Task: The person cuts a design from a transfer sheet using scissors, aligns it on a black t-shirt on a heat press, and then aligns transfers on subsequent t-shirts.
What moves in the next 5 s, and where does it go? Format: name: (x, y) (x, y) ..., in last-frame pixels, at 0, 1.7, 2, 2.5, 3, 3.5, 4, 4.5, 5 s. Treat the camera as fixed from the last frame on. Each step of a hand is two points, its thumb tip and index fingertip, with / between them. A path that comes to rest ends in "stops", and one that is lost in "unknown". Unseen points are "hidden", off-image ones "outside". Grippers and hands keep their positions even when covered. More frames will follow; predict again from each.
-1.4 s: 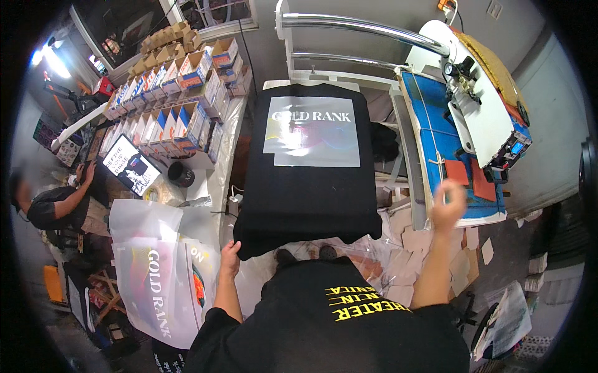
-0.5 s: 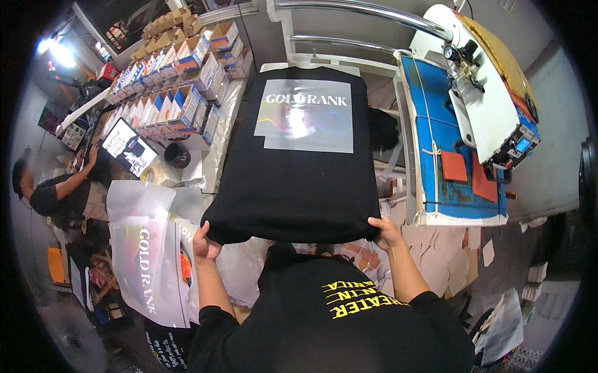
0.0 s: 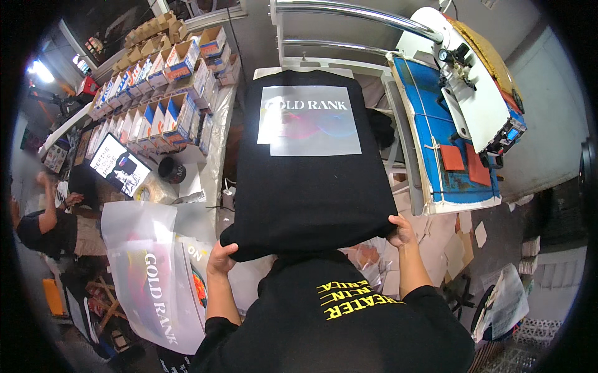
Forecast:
small brown foam pad: hidden (471, 43) (412, 11) (298, 97) (295, 58) (305, 78) (309, 90) hidden hidden
large yellow foam sheet: (486, 58) (523, 58) (498, 55) (456, 42) stops
left hand: (236, 247)/(242, 227) (463, 34)/(452, 25) outside (280, 88)/(283, 86) (277, 65)/(283, 57) (287, 86)/(297, 85) (292, 97)/(301, 98) (293, 98)/(292, 93) (289, 99)/(285, 94)
right hand: (390, 217)/(381, 209) (531, 79)/(518, 84) (501, 72)/(497, 78) (455, 65)/(461, 57) (320, 96)/(319, 90) (324, 87)/(325, 86) (323, 85)/(325, 84) (322, 98)/(324, 94) (322, 97)/(325, 92)

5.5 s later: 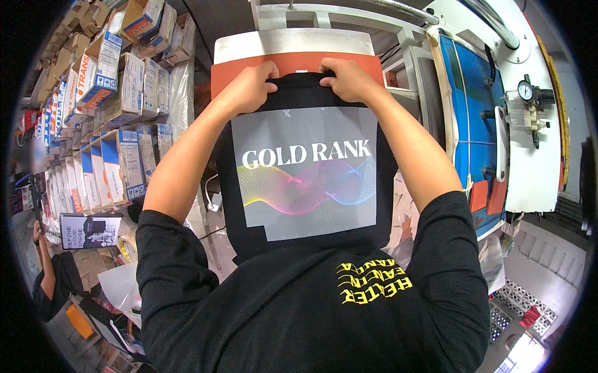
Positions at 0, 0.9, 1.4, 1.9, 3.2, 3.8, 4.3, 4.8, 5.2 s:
black t-shirt with GOLD RANK transfer: (306, 168) (306, 167) (308, 171) (225, 205) (225, 205) (225, 205) (225, 205) hidden hidden
blue and white heat press head: (506, 140) (506, 140) (506, 140) (507, 138) (436, 163) (365, 195) (348, 195) (330, 192) (348, 184)
left hand: (273, 87)/(270, 77) (270, 86)/(271, 75) (271, 106)/(278, 97) (303, 124)/(306, 103) (204, 155)/(202, 145) (201, 166)/(205, 157) (177, 264)/(182, 251) outside outside
right hand: (323, 82)/(323, 72) (326, 82)/(328, 72) (320, 107)/(322, 96) (520, 196)/(524, 204) (479, 242)/(511, 239) (392, 277)/(459, 274) (365, 277)/(438, 284) (344, 267)/(395, 288) (344, 272)/(355, 279)

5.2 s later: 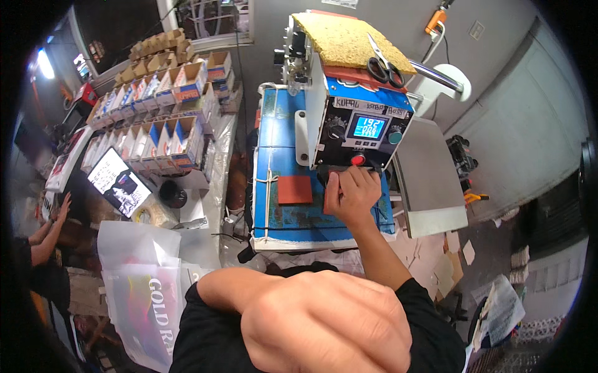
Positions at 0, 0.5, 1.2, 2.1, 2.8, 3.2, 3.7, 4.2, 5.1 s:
blue and white heat press head: (332, 135) (332, 135) (332, 135) (332, 135) (332, 135) (332, 135) (332, 135) (340, 139) (422, 141)
left hand: outside outside/(464, 354) (487, 353)/(511, 299) (391, 239)/(383, 229) (391, 239)/(383, 229) (392, 240)/(388, 231) (334, 138)/(312, 149) (328, 127)/(317, 141) (285, 137)/(284, 137)
right hand: (333, 174)/(342, 184) (325, 188)/(335, 183) (323, 193)/(334, 186) (327, 189)/(337, 178) (328, 188)/(337, 177) (328, 189)/(336, 180) (324, 193)/(335, 186) (324, 190)/(336, 186) (451, 180)/(451, 189)

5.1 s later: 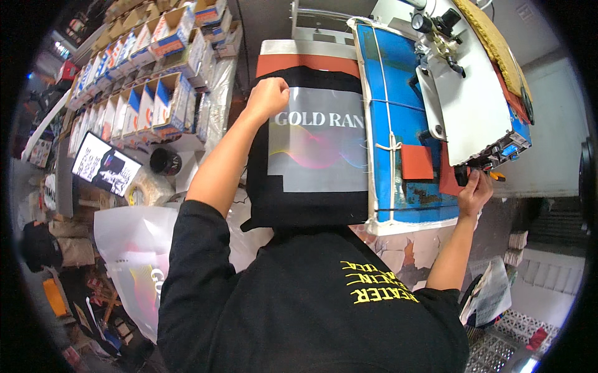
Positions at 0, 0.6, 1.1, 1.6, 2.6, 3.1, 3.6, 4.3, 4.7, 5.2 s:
black t-shirt with GOLD RANK transfer: (308, 149) (314, 151) (313, 148) (312, 148) (311, 145) (312, 148) (312, 148) (317, 182) (339, 285) outside
small brown foam pad: hidden hidden hidden hidden (316, 72) (376, 45) hidden hidden hidden hidden
blue and white heat press head: (447, 112) (472, 123) (476, 120) stops
left hand: (286, 91)/(285, 91) (303, 82)/(302, 77) (308, 73)/(304, 75) (299, 77)/(304, 83) (293, 67)/(287, 73) (265, 65)/(262, 66) (210, 139)/(210, 137) (232, 250)/(232, 226) outside/(244, 371) outside
right hand: (475, 171)/(471, 177) (490, 166)/(494, 175) (327, 82)/(329, 75) (334, 81)/(334, 77) (325, 68)/(330, 66) (386, 37)/(391, 31) (535, 71)/(541, 79) (400, 225)/(387, 204) (492, 158)/(479, 115) unknown

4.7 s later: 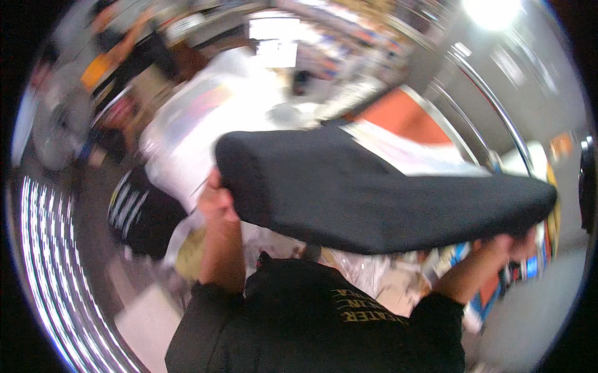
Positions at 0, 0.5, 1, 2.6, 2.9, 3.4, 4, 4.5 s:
black t-shirt with GOLD RANK transfer: (374, 191) (107, 324) (166, 362) (132, 330) (132, 330) (132, 330) hidden hidden
bunch of translucent transfer sheets: (201, 112) (201, 112) (201, 112) (227, 90) (216, 64) (217, 62) (232, 95) (163, 68)
plain black t-shirt: hidden hidden hidden (186, 124) (193, 110) (180, 97) (365, 109) (426, 209)
right hand: (517, 180)/(515, 152) (39, 177)/(44, 173) (129, 300)/(122, 287) (272, 148)/(274, 148) (249, 89)/(257, 87) (243, 67)/(242, 68) (470, 143)/(464, 125) (494, 239)/(497, 216)

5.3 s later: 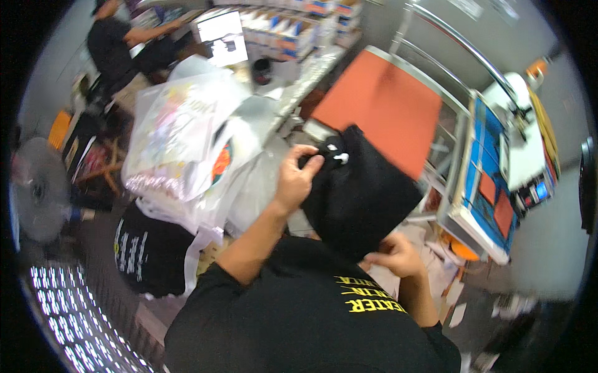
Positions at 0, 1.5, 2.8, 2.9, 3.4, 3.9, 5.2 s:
plain black t-shirt: (360, 194) (358, 180) (372, 140) (369, 143) (362, 147) (367, 144) (362, 151)
small red square pad: (487, 187) (487, 187) (487, 187) (487, 187) (487, 187) (487, 200) (390, 67)
left hand: (319, 161)/(324, 158) (315, 118)/(321, 114) (311, 93)/(306, 96) (304, 100)/(300, 103) (289, 121)/(288, 130) (299, 103)/(297, 103) (383, 64)/(389, 63)
right hand: (379, 257)/(377, 236) (437, 205)/(439, 203) (440, 182)/(434, 182) (440, 190)/(434, 190) (423, 191)/(428, 194) (485, 202)/(501, 211) (400, 112)/(403, 109)

